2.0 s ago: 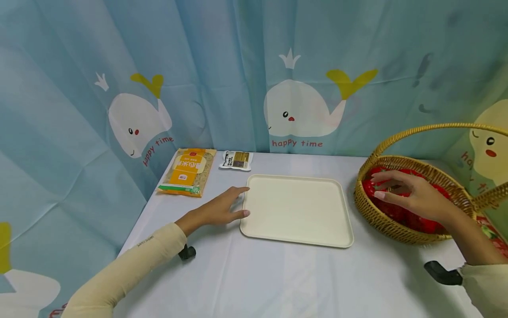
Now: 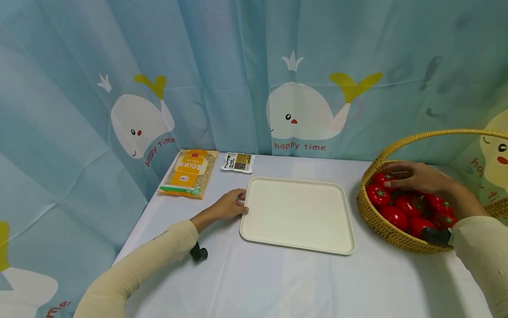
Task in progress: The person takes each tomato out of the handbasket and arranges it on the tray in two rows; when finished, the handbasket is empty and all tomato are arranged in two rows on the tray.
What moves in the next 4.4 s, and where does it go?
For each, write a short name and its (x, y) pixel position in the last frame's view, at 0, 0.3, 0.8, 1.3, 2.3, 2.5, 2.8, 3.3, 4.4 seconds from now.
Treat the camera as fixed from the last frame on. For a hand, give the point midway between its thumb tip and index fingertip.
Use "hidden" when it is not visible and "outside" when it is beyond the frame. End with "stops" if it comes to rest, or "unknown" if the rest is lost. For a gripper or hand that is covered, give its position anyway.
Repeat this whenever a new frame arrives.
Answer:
red tomato: (384, 180) (384, 180) (384, 180) (384, 180) (384, 180) (384, 180) (385, 180) (389, 178) (405, 179)
right hand: (395, 177) (394, 177) (394, 177) (394, 178) (394, 179) (395, 180) (395, 181) (399, 177) (411, 176)

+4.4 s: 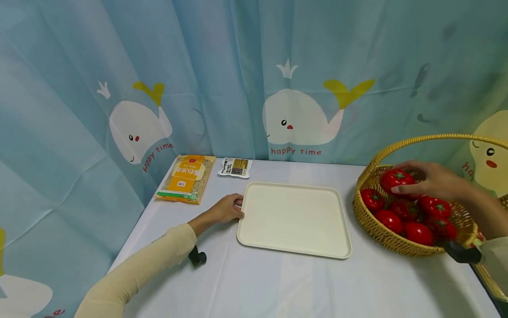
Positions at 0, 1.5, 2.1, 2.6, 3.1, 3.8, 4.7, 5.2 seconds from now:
red tomato: (397, 182) (351, 192) (309, 191) (288, 187) (274, 183) (262, 185) (255, 185) (254, 184)
right hand: (404, 179) (356, 190) (316, 190) (295, 186) (281, 182) (270, 183) (265, 182) (264, 183)

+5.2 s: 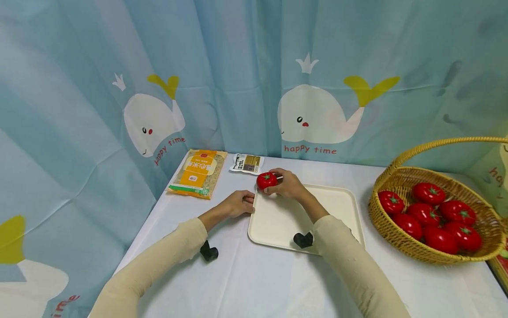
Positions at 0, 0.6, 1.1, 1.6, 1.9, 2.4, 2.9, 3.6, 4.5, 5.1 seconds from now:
red tomato: (429, 193) (429, 193) (429, 193) (429, 193) (429, 193) (429, 193) (429, 193) (428, 192) (418, 192) (414, 191)
right hand: (277, 181) (286, 179) (302, 176) (342, 179) (377, 185) (423, 186) (443, 176) (443, 180) (434, 187) (428, 188)

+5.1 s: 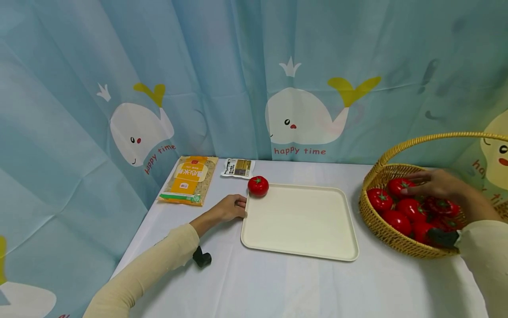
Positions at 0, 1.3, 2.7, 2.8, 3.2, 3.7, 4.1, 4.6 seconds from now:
red tomato: (401, 187) (399, 185) (406, 182) (406, 182) (407, 185) (399, 198) (386, 201) (357, 204)
right hand: (415, 184) (409, 183) (418, 177) (418, 178) (417, 182) (409, 194) (399, 199) (365, 203)

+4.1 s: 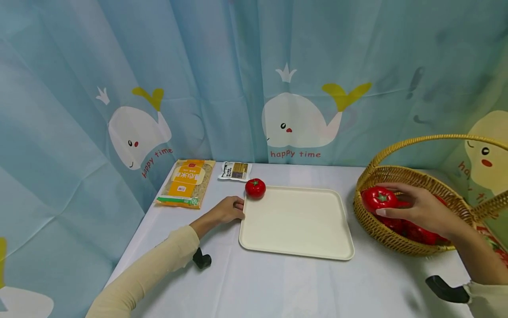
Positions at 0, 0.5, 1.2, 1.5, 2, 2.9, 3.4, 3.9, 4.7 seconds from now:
red tomato: (379, 200) (351, 202) (311, 197) (304, 193) (296, 188) (283, 186) (280, 187) (277, 189) (276, 188)
right hand: (390, 199) (359, 202) (320, 195) (313, 192) (305, 187) (293, 186) (290, 185) stops

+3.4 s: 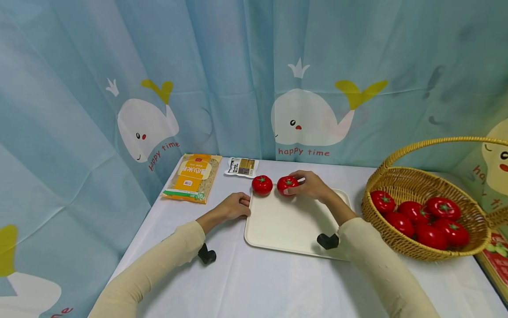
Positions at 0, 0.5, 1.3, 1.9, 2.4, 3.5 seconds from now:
right hand: (297, 183) (294, 185) (294, 186) (294, 185) (308, 183) (392, 190)

